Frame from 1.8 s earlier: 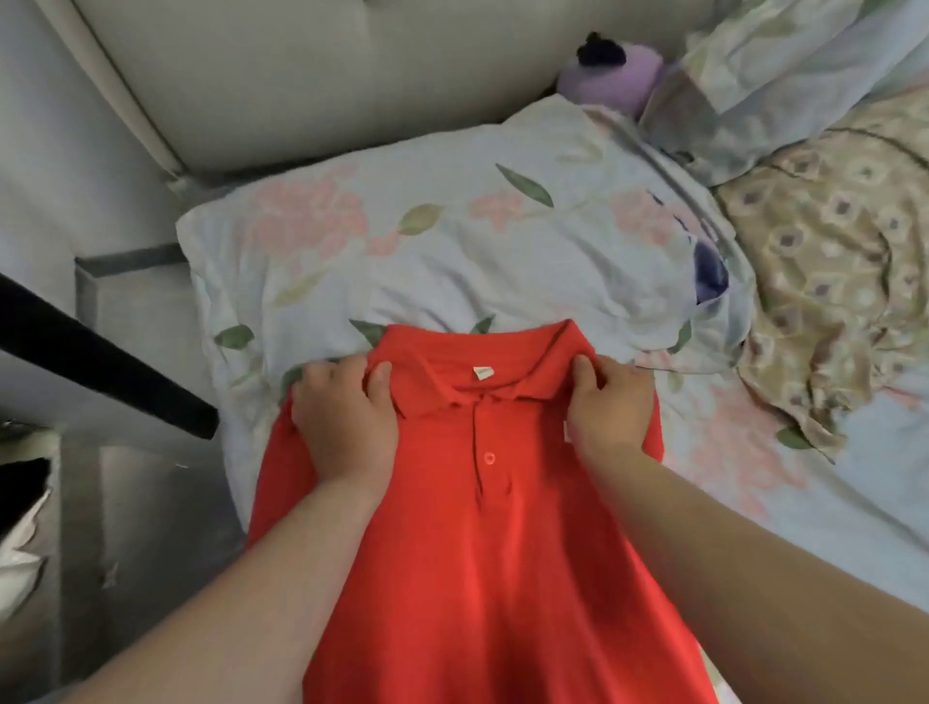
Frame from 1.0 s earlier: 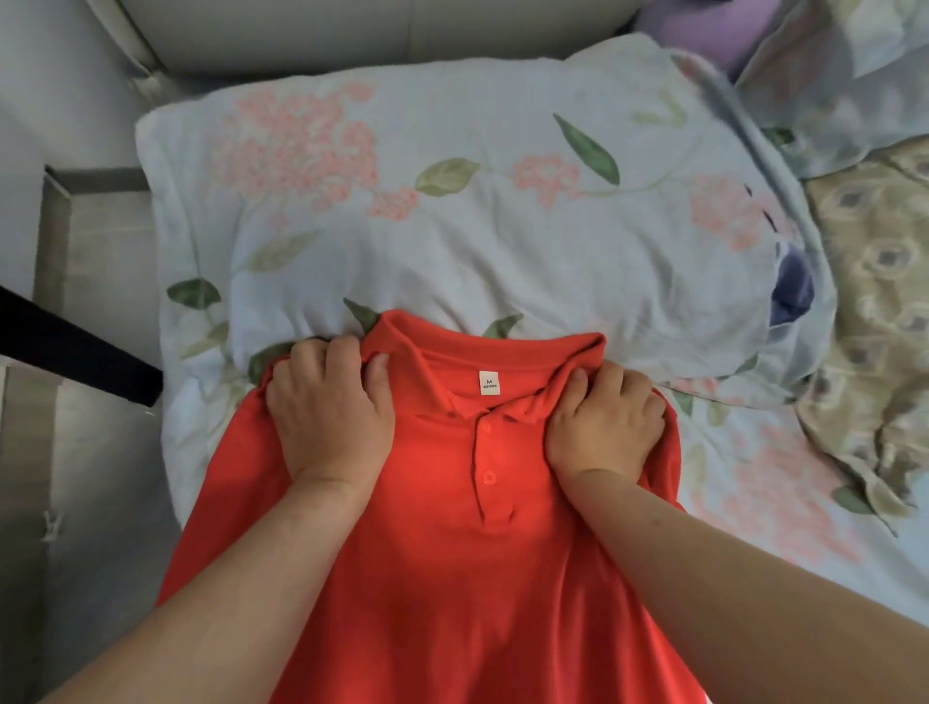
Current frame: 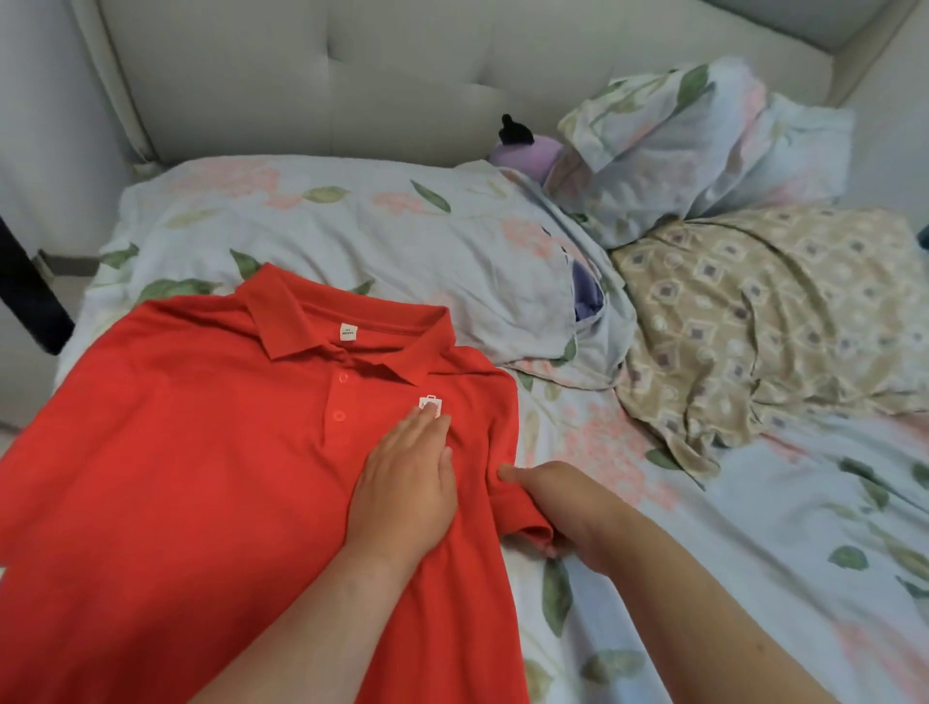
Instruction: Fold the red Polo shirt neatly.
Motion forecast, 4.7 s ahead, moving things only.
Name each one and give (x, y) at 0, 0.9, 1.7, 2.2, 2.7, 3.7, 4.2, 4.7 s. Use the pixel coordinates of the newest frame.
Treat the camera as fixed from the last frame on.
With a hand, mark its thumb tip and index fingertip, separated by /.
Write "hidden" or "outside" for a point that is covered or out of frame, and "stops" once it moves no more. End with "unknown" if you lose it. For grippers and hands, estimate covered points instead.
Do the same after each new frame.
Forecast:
red polo shirt: (269, 523) (309, 577) (332, 455) (342, 450) (375, 522) (296, 586) (312, 563) (301, 543)
left hand: (442, 447)/(446, 407) (492, 534)/(448, 447) (551, 421)/(548, 401) (508, 357)/(511, 371) (575, 499)/(529, 414) (477, 551)/(422, 454) (261, 452)/(279, 451) (26, 509)/(38, 532)
right hand: (496, 470)/(507, 512) (615, 460)/(581, 443) (628, 444)/(619, 449) (617, 498)/(618, 468) (604, 446)/(603, 455) (594, 481)/(591, 455) (370, 462)/(395, 409) (50, 532)/(113, 439)

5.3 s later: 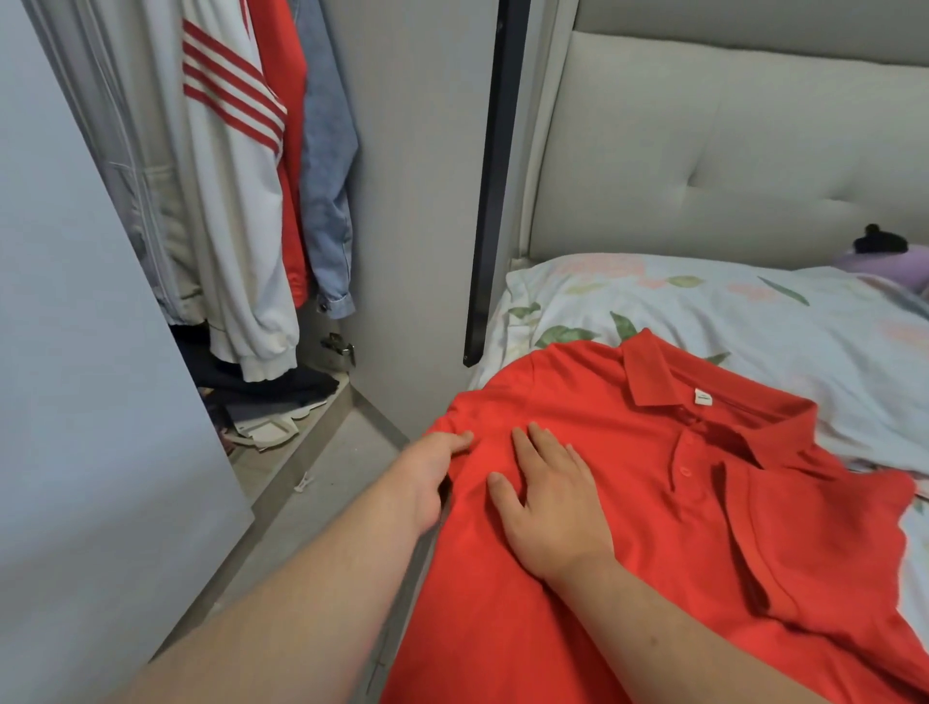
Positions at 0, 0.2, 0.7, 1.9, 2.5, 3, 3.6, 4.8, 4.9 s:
red polo shirt: (639, 552) (639, 555) (643, 558) outside outside outside hidden outside outside
left hand: (475, 433)/(488, 444) (432, 412)/(435, 397) (420, 462)/(433, 449) outside/(516, 617) outside outside unknown
right hand: (493, 471)/(514, 422) (494, 470)/(521, 422) (499, 473)/(514, 427) outside outside unknown

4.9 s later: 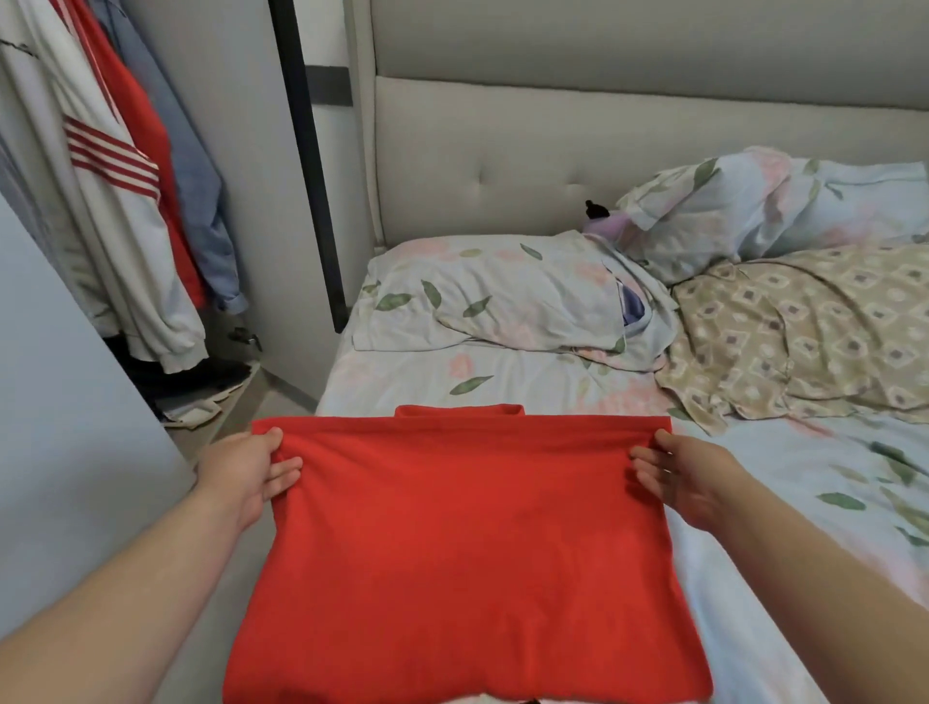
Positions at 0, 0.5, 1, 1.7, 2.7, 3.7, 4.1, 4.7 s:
red polo shirt: (467, 552) (461, 528) (459, 530) (457, 540) (443, 483) (465, 513) (460, 506) (458, 514)
left hand: (281, 430)/(271, 428) (350, 455)/(328, 425) (285, 640)/(278, 659) (242, 647)/(244, 662) (167, 484)/(180, 467) (246, 395)/(248, 394) (324, 388)/(325, 388) (329, 406)/(332, 414)
right hand: (654, 443)/(647, 440) (581, 446)/(590, 425) (658, 608)/(652, 618) (673, 612)/(668, 635) (724, 462)/(711, 453) (673, 388)/(666, 392) (599, 390)/(596, 391) (564, 410)/(566, 406)

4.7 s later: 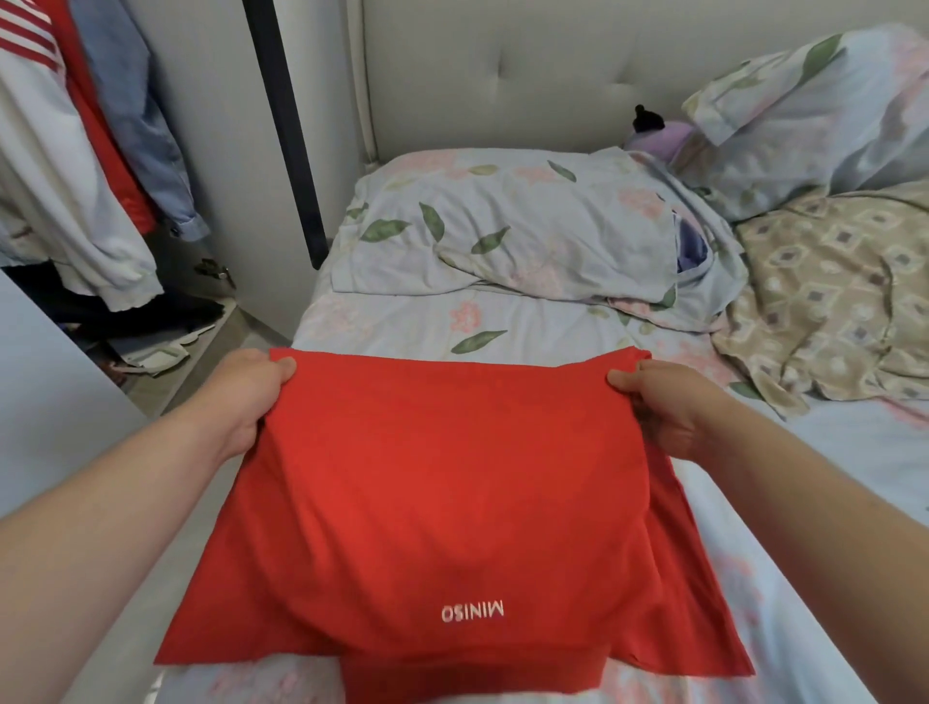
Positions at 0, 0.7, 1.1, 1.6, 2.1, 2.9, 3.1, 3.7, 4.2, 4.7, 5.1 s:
red polo shirt: (457, 508) (464, 497) (461, 493) (465, 493) (379, 459) (342, 480) (323, 460) (326, 498) (323, 489) (335, 539) (330, 532)
left hand: (292, 365)/(296, 376) (343, 516)/(318, 535) (322, 539)/(275, 535) (320, 543)/(254, 486) (556, 400)/(538, 424) (285, 385)/(284, 384) (295, 415)/(274, 380) (284, 365)/(279, 368) (243, 576)/(228, 574) (230, 615)/(235, 624) (229, 619)/(230, 597)
right hand: (601, 381)/(606, 377) (595, 516)/(601, 502) (633, 521)/(664, 518) (624, 549)/(679, 508) (570, 568)/(550, 452) (171, 568)/(218, 502) (188, 578)/(167, 520) (337, 489)/(370, 430) (330, 528)/(412, 449) (452, 638)/(451, 628) (453, 648)/(446, 610)

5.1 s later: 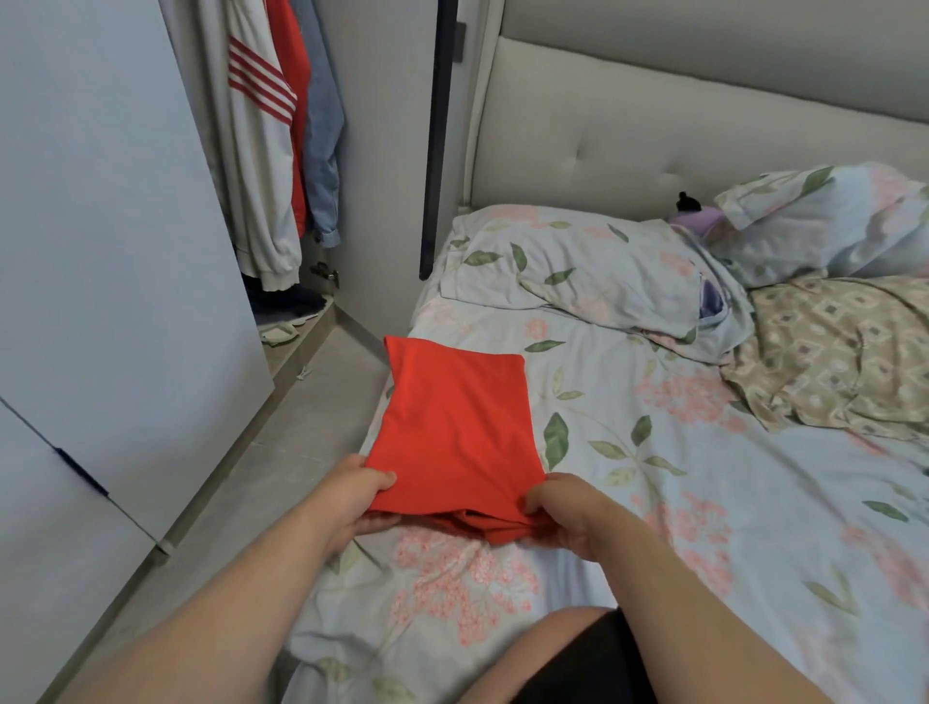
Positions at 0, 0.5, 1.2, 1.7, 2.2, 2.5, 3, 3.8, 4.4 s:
red polo shirt: (457, 435) (454, 469) (438, 556) (434, 498) (453, 500) (438, 500) (432, 503) (423, 518) (416, 478)
left hand: (394, 475)/(392, 465) (341, 547)/(364, 477) (316, 631)/(334, 604) (344, 460)/(355, 460) (446, 505)/(446, 471) (431, 516)/(423, 492) (423, 503)/(408, 456) (377, 519)/(373, 519) (372, 476)/(364, 458)
right hand: (529, 513)/(521, 499) (569, 541)/(531, 479) (544, 564)/(498, 551) (519, 438)/(510, 453) (510, 443)/(512, 451) (453, 469)/(458, 441) (449, 480)/(463, 441) (468, 496)/(474, 501) (469, 458)/(479, 438)

